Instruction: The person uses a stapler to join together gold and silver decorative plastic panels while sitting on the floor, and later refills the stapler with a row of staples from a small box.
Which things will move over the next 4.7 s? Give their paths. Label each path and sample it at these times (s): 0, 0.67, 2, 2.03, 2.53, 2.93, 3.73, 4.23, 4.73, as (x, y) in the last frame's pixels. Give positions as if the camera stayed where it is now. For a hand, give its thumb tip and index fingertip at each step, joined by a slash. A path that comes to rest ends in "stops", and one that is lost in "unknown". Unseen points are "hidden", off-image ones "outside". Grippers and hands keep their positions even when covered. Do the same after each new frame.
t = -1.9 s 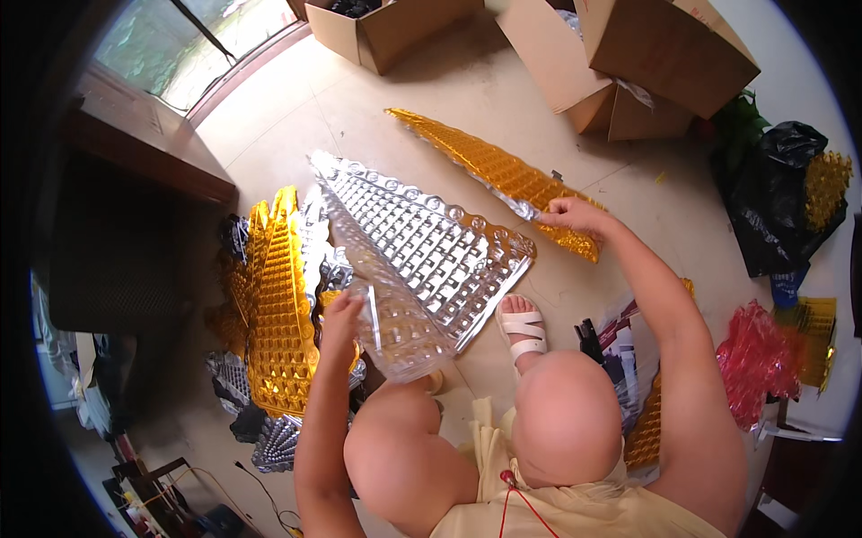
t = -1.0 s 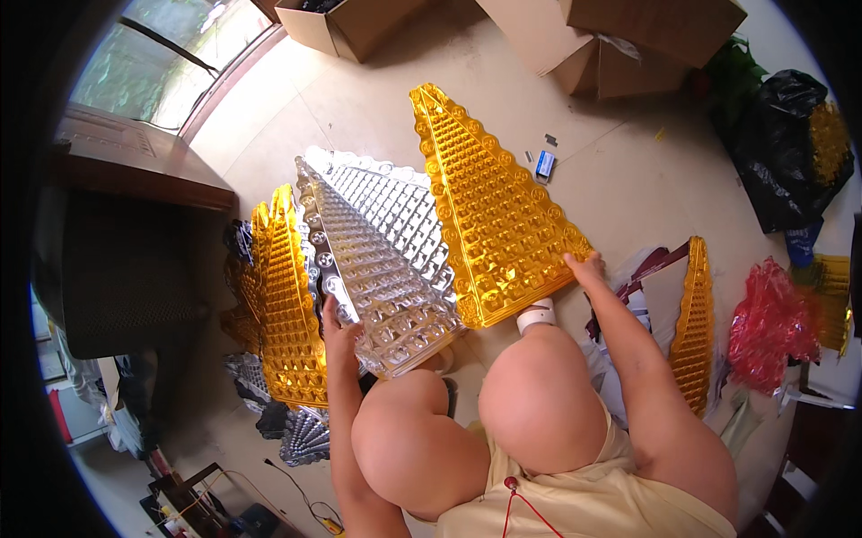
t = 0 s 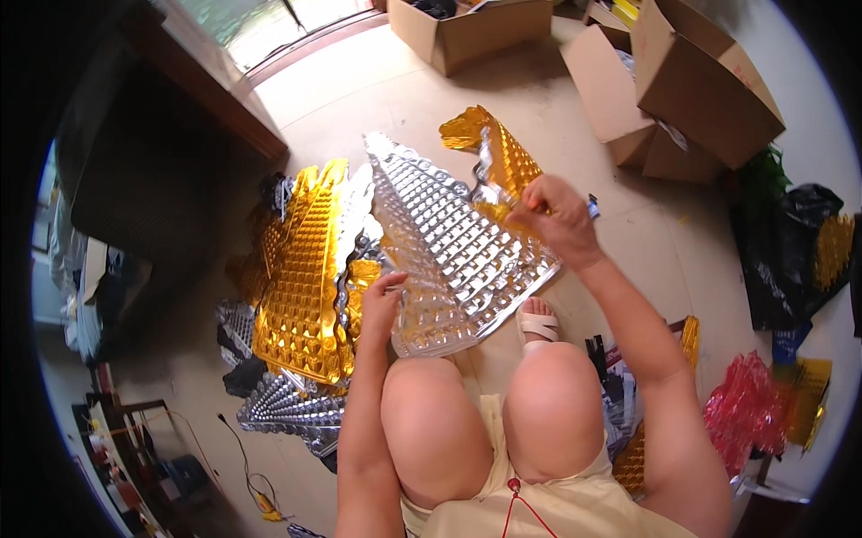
gold triangular embossed panel: (504, 164) (483, 231) (501, 228) (507, 230) (511, 207) (447, 104) (492, 253) (500, 244) (485, 263)
joined silver-and-gold embossed panels: (442, 256) (416, 225) (440, 239) (443, 241) (381, 155) (395, 107) (495, 179) (491, 177) (464, 193)
left hand: (400, 291)/(406, 275) (434, 300)/(429, 285) (452, 276)/(458, 278) (454, 277)/(459, 278) (448, 144)/(454, 144) (455, 168)/(452, 147) (488, 291)/(494, 304) (469, 257)/(463, 267) (476, 309)/(479, 314)
right hand: (512, 215)/(538, 206) (555, 186)/(564, 186) (474, 326)/(468, 318) (476, 326)/(471, 317) (572, 198)/(590, 211) (568, 170)/(539, 166) (546, 295)/(564, 272) (552, 284)/(566, 266) (545, 296)/(552, 285)

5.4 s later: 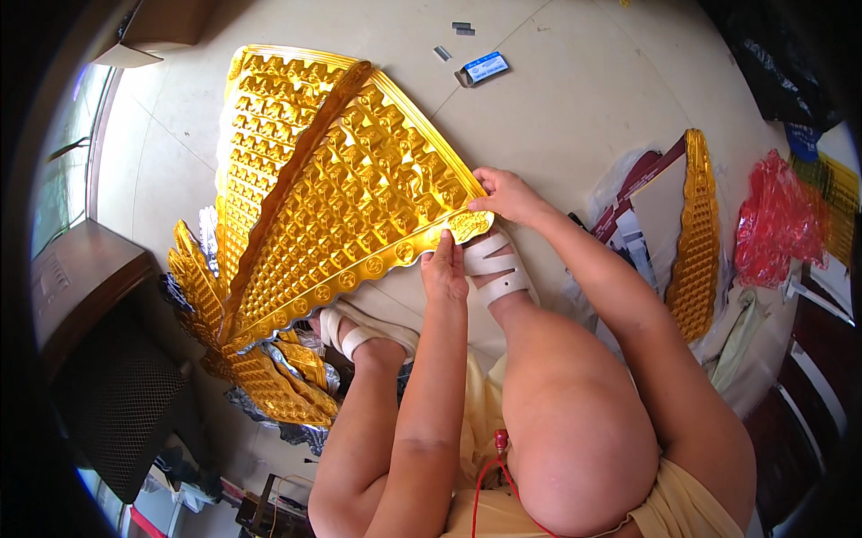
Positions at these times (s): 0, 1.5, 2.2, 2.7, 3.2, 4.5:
black stapler: hidden (576, 244) (504, 247) (492, 234) (490, 216) (492, 212)
left hand: (444, 230)/(435, 232) (448, 227)/(439, 224) (457, 214)/(448, 214) (457, 213)/(447, 214) (458, 214)/(449, 215) (399, 232)/(404, 228)
right hand: (470, 205)/(466, 185) (572, 276)/(596, 238) (509, 274)/(514, 246) (489, 260)/(494, 243) (478, 241)/(495, 224) (479, 236)/(495, 226)

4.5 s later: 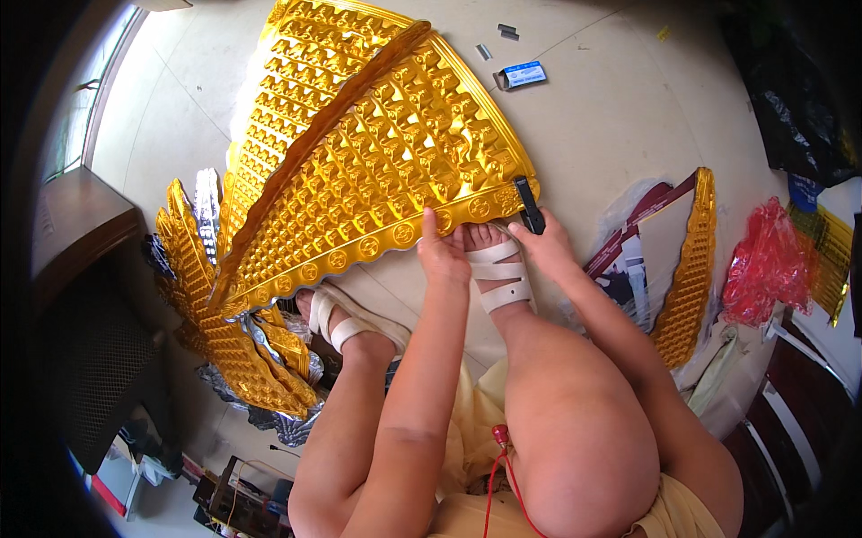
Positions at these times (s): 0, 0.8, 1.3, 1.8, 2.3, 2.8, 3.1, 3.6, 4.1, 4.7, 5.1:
gold triangular embossed panel: (391, 161) (404, 153) (400, 151) (399, 159) (392, 161) (392, 162) (389, 166) (416, 146) (420, 144) (422, 146) (440, 133)
joined silver-and-gold embossed panels: (303, 94) (300, 103) (299, 103) (295, 105) (292, 116) (291, 116) (290, 123) (310, 120) (318, 114) (319, 117) (336, 112)
black stapler: (529, 206) (496, 211) (497, 206) (505, 195) (473, 231) (447, 230) (448, 226) (492, 190) (437, 241) (436, 232) (463, 208)
left hand: (431, 209)/(434, 207) (439, 196)/(444, 202) (440, 198)/(440, 203) (396, 221)/(402, 222) (400, 222)/(403, 223) (404, 222)/(411, 226) (404, 222)/(411, 227) (373, 241)/(375, 242) (385, 238)/(383, 236) (387, 238)/(385, 237) (354, 257)/(356, 255)
right hand: (514, 227)/(528, 221) (478, 232)/(490, 229) (479, 228)/(492, 228) (493, 220)/(511, 211) (456, 252)/(469, 246) (431, 250)/(441, 250) (433, 251)/(447, 246) (481, 218)/(500, 211) (425, 262)/(439, 259) (425, 260)/(445, 255) (454, 238)/(470, 231)

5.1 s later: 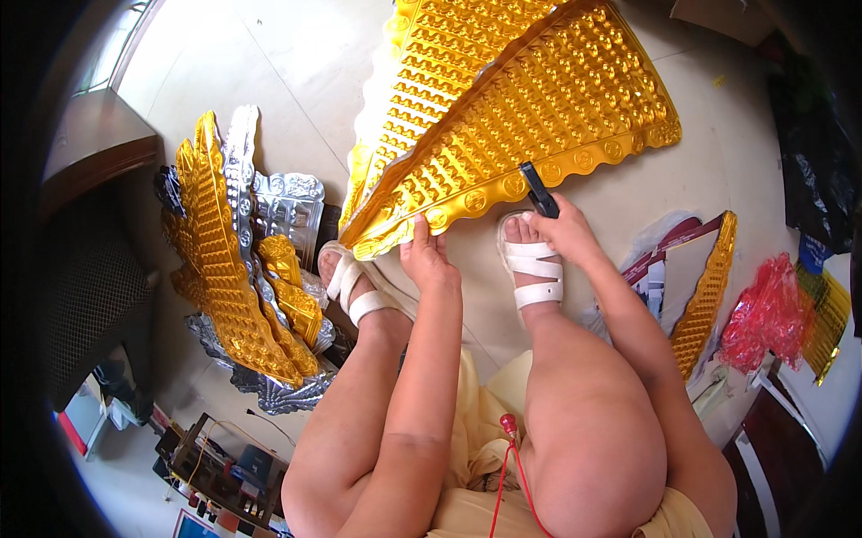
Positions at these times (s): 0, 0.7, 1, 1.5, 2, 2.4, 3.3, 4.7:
gold triangular embossed panel: (536, 114) (541, 119) (544, 118) (560, 115) (563, 115) (557, 120) (571, 122) hidden
joined silver-and-gold embossed panels: (438, 65) (450, 69) (454, 70) (473, 72) (473, 72) (476, 69) (485, 68) hidden
black stapler: (539, 191) (493, 224) (496, 222) (518, 216) (464, 259) (442, 262) (451, 253) (647, 305)
left hand: (418, 216)/(416, 215) (444, 218)/(442, 219) (445, 220)/(443, 222) (412, 236)/(414, 236) (413, 239)/(417, 239) (413, 240)/(421, 251) (426, 240)/(432, 249) unknown
right hand: (527, 217)/(539, 215) (480, 247)/(496, 244) (490, 248)/(507, 237) (505, 238)/(518, 231) (455, 282)/(474, 264) (435, 278)/(452, 264) (449, 272)/(462, 263) (744, 141)/(813, 100)

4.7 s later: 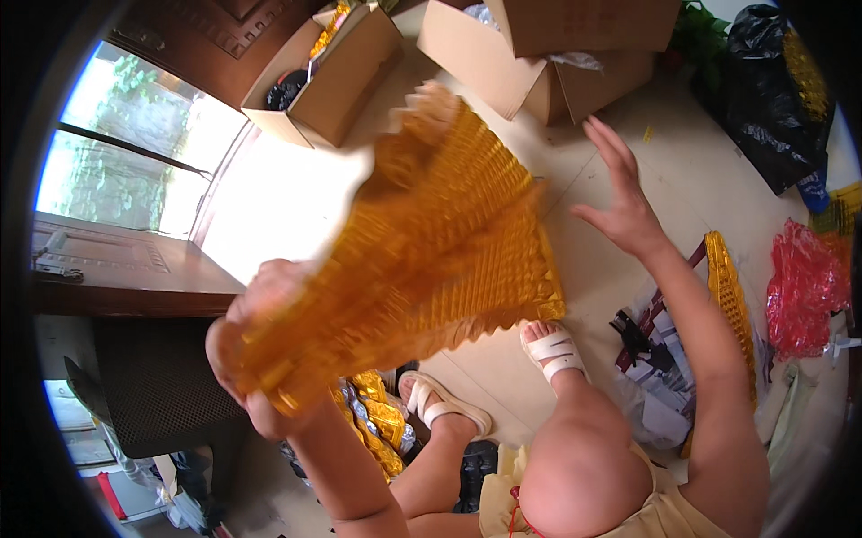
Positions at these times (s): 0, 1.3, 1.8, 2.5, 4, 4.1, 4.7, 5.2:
gold triangular embossed panel: (431, 262) (376, 302) (473, 285) (473, 278) stops
joined silver-and-gold embossed panels: (411, 202) (345, 284) (414, 242) (411, 229) stops
black stapler: (633, 336) (633, 336) (633, 336) hidden (629, 330) (633, 335) (625, 327) (562, 315)
left hand: (295, 368)/(273, 324) (181, 466)/(167, 441) (410, 358)/(436, 367) (420, 339)/(428, 339) (524, 307)/(526, 309) (523, 307)/(524, 309) (523, 307)/(524, 308) (530, 303)/(529, 304)
right hand: (587, 204)/(595, 138) (483, 307)/(469, 305) (448, 346)/(452, 346) (553, 277)/(557, 267) (641, 363)/(663, 337) (635, 374)/(661, 345) (629, 361)/(645, 335) (571, 354)/(578, 343)

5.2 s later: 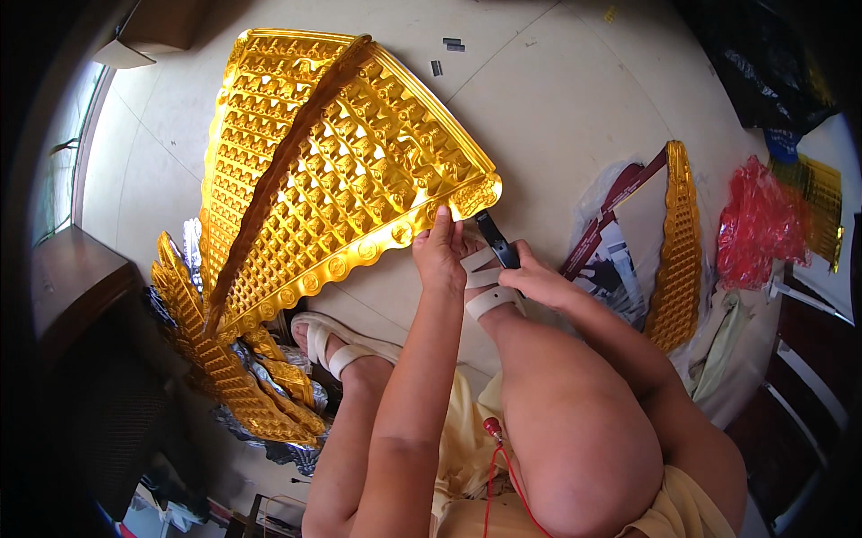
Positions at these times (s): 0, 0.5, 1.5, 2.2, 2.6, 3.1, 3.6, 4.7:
gold triangular embossed panel: (361, 172) (356, 178) (353, 175) (356, 172) (358, 175) (356, 180) (386, 154) (396, 157)
joined silver-and-gold embossed panels: (264, 124) (260, 129) (262, 129) (259, 138) (259, 142) (256, 151) (273, 149) (292, 151)
black stapler: (497, 242) (492, 225) (487, 215) (501, 182) (444, 238) (436, 228) (469, 192) (445, 212)
left hand: (441, 208)/(441, 208) (438, 207)/(439, 211) (444, 210)/(441, 211) (384, 222)/(387, 221) (392, 218)/(403, 222) (392, 221)/(401, 223) (369, 247)/(373, 241) (359, 255)/(367, 249)
right hand: (503, 275)/(508, 255) (490, 255)/(495, 243) (475, 238)/(486, 232) (505, 198)/(525, 193) (450, 250)/(458, 244) (443, 241)/(457, 237) (483, 197)/(499, 190) (466, 223)/(485, 213)

